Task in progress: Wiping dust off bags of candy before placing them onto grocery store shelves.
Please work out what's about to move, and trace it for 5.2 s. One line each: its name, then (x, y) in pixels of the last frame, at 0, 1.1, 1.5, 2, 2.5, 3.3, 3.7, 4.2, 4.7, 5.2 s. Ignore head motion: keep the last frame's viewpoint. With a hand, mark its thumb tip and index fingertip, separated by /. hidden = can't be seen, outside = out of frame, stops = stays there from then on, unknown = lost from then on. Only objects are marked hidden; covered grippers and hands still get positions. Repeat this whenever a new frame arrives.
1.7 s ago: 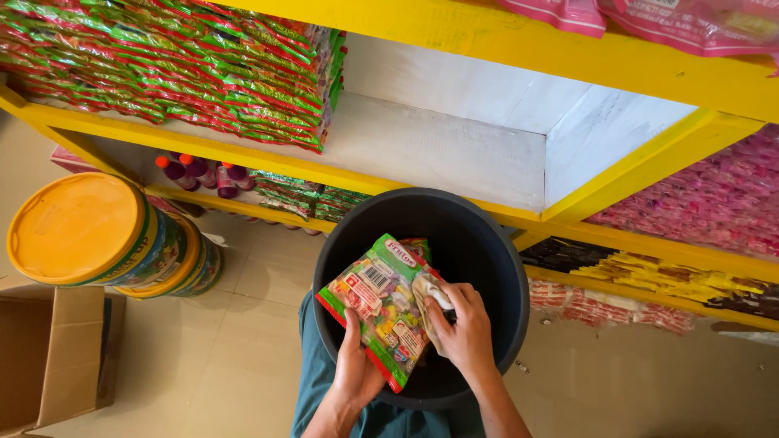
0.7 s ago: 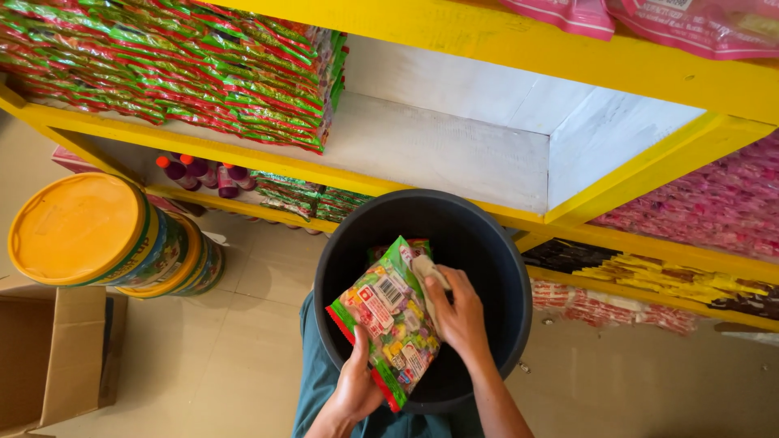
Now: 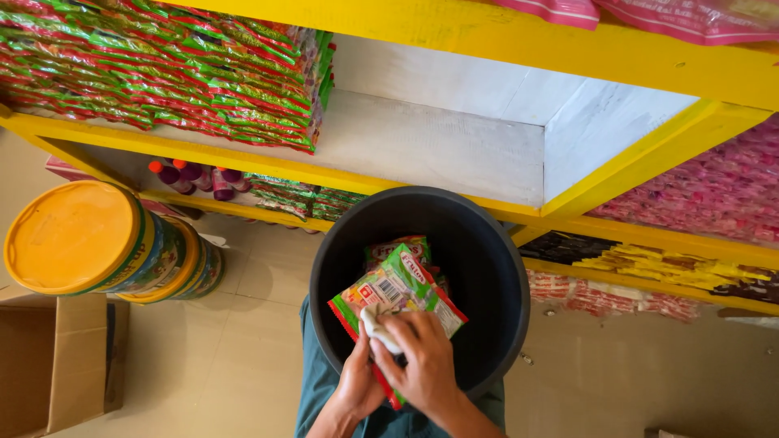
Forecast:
green Frutos candy bag: (397, 314) (382, 312) (390, 311) (411, 320) (396, 324) (397, 331) (396, 338) (407, 335) (395, 345) (404, 336)
white wiping cloth: (380, 330) (414, 312) (419, 316) (380, 321) (424, 271) (436, 283) (454, 308) (444, 341) (431, 352) (431, 320)
left hand: (359, 326)/(392, 315) (381, 344)/(390, 304) (390, 366)/(406, 326) (402, 369)/(417, 365) (395, 373)/(411, 336) (369, 342)/(402, 325) (355, 364)/(378, 352) (376, 360)/(389, 313) (395, 351)/(401, 346) (401, 348)/(407, 337)
right hand: (375, 338)/(380, 321) (416, 308)/(420, 299) (416, 318)/(418, 309) (377, 332)/(379, 313) (423, 266)/(432, 256) (431, 278)/(434, 270) (441, 306)/(438, 281) (448, 349)/(437, 318) (434, 363)/(426, 334) (430, 336)/(435, 298)

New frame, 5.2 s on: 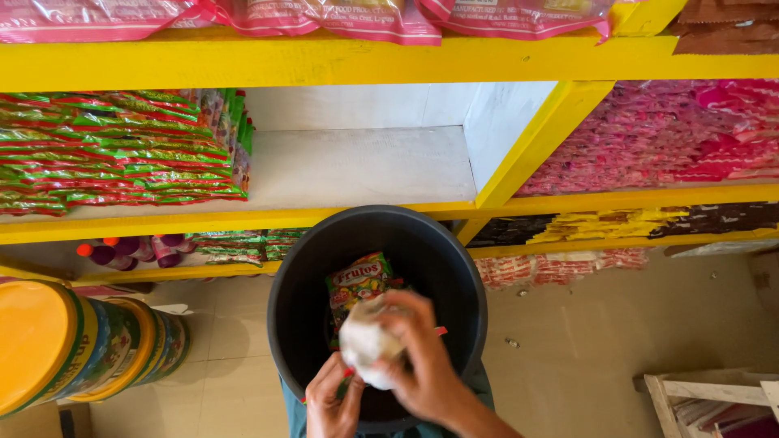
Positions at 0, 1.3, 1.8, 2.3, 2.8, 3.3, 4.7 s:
green Frutos candy bag: (365, 363) (361, 381) (364, 378) (378, 367) (377, 369) (387, 348) (361, 332)
white wiping cloth: (370, 343) (394, 367) (436, 352) (452, 351) (447, 334) (437, 288) (366, 333)
left hand: (365, 375)/(368, 363) (363, 383)/(365, 376) (345, 383)/(350, 375) (332, 400)/(344, 391) (337, 436)/(368, 358) (355, 341)/(389, 323) (333, 351)/(357, 323)
right hand: (370, 360)/(372, 321) (404, 380)/(387, 352) (446, 366)/(430, 341) (455, 367)/(448, 340) (448, 353)/(441, 323) (431, 289)/(445, 254) (362, 359)/(363, 336)

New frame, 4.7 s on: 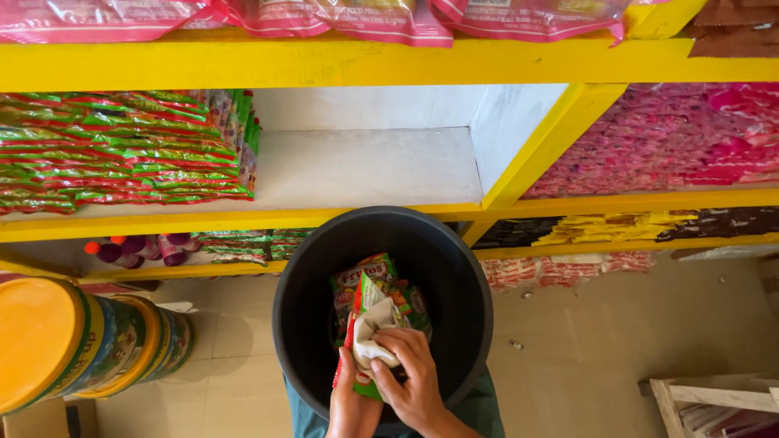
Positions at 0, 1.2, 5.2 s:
green Frutos candy bag: (370, 333) (387, 354) hidden
white wiping cloth: (376, 335) (401, 320) (378, 337)
left hand: (342, 352)/(366, 324) (354, 366)/(379, 340) unknown
right hand: (372, 361)/(373, 338) (398, 328)/(396, 311) (373, 367)/(383, 329)

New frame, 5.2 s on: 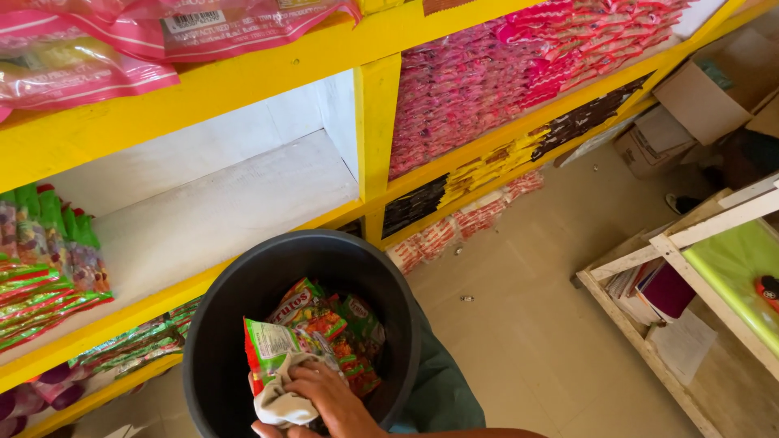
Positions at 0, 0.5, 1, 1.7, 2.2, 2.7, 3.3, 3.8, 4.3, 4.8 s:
green Frutos candy bag: hidden hidden (312, 386) (335, 379) (323, 363) (312, 361) (311, 361) (307, 368) (309, 369) (302, 364)
white wiping cloth: (285, 394) (291, 369) (300, 360) (357, 310) (345, 308) (309, 376) (310, 380) (310, 352) (316, 313) (308, 368)
right hand: (290, 427)/(288, 383) (300, 396)/(291, 357) (307, 384)/(300, 350) (349, 320)/(343, 303) (343, 323)/(345, 300) (312, 390)/(311, 378) (316, 402)/(312, 378) (315, 380)/(308, 351) (317, 318)/(312, 302) (320, 389)/(310, 366)

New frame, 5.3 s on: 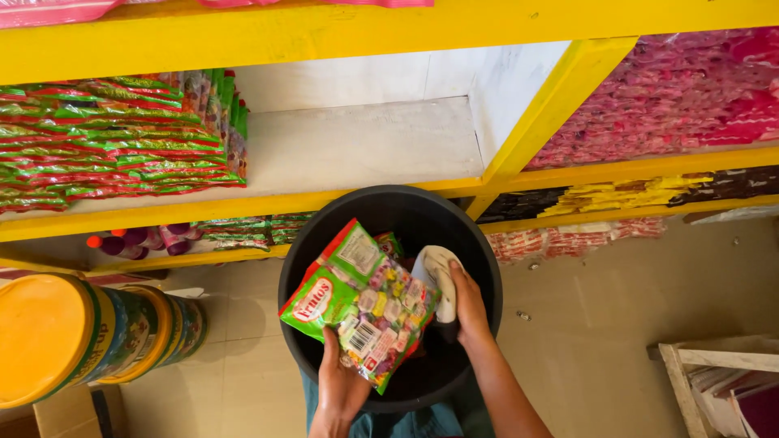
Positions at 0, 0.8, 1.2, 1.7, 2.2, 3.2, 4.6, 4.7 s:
green Frutos candy bag: (364, 307) (395, 263) (390, 299) (379, 310) (371, 317) (379, 328) (385, 344) (386, 349)
white wiping cloth: (437, 277) (449, 267) (375, 360) (386, 309) (399, 289) (376, 310) (387, 302) (397, 285)
left hand: (326, 331)/(359, 309) (373, 339)/(383, 317) (352, 318)/(368, 317) (377, 351)/(380, 319) (381, 367)/(384, 329) (359, 332)/(374, 308) (337, 340)/(376, 319) (340, 340)/(380, 321)
right hand: (454, 269)/(440, 267) (428, 292)/(436, 274) (402, 372)/(384, 358) (383, 343)/(386, 305) (396, 307)/(401, 278) (373, 339)/(377, 307) (382, 317)/(388, 288) (395, 296)/(395, 276)

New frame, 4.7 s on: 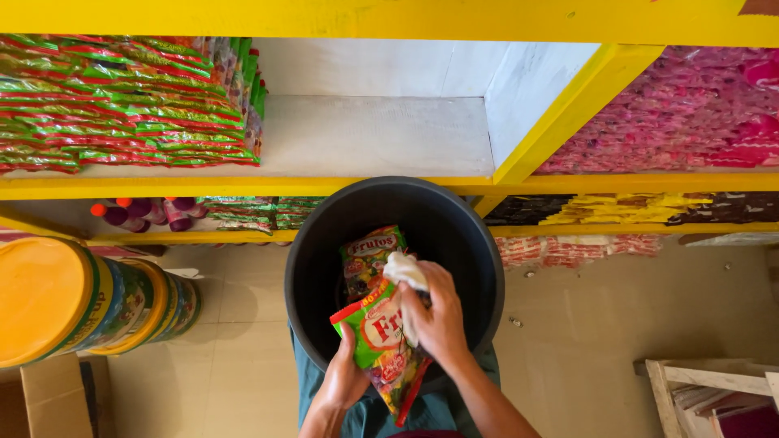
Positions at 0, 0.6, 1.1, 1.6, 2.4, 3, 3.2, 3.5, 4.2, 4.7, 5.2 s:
green Frutos candy bag: (388, 339) (382, 312) (381, 325) (391, 310) (360, 286) (367, 289) (369, 292) (333, 295) (322, 298) (378, 322) (388, 302)
white wiping cloth: (405, 276) (372, 317) (418, 282) (436, 261) (427, 291) (449, 262) (450, 252) (455, 253) (377, 255) hidden hidden
left hand: (344, 327)/(384, 312) (319, 316)/(362, 296) (318, 314)/(360, 296) (387, 335)/(395, 316) (345, 310)/(372, 284) (356, 318)/(377, 296) (354, 323)/(374, 303) (317, 324)/(333, 305) (297, 321)/(320, 303) (363, 339)/(367, 321) (362, 327)/(352, 298)
right hand: (403, 287)/(404, 267) (361, 355)/(363, 321) (413, 278)/(411, 264) (426, 259)/(433, 244) (414, 304)/(415, 292) (441, 262)/(436, 259) (447, 255)/(447, 249) (455, 255)/(460, 250) (401, 302)/(397, 274) (402, 318)/(394, 294) (412, 303)/(407, 289)

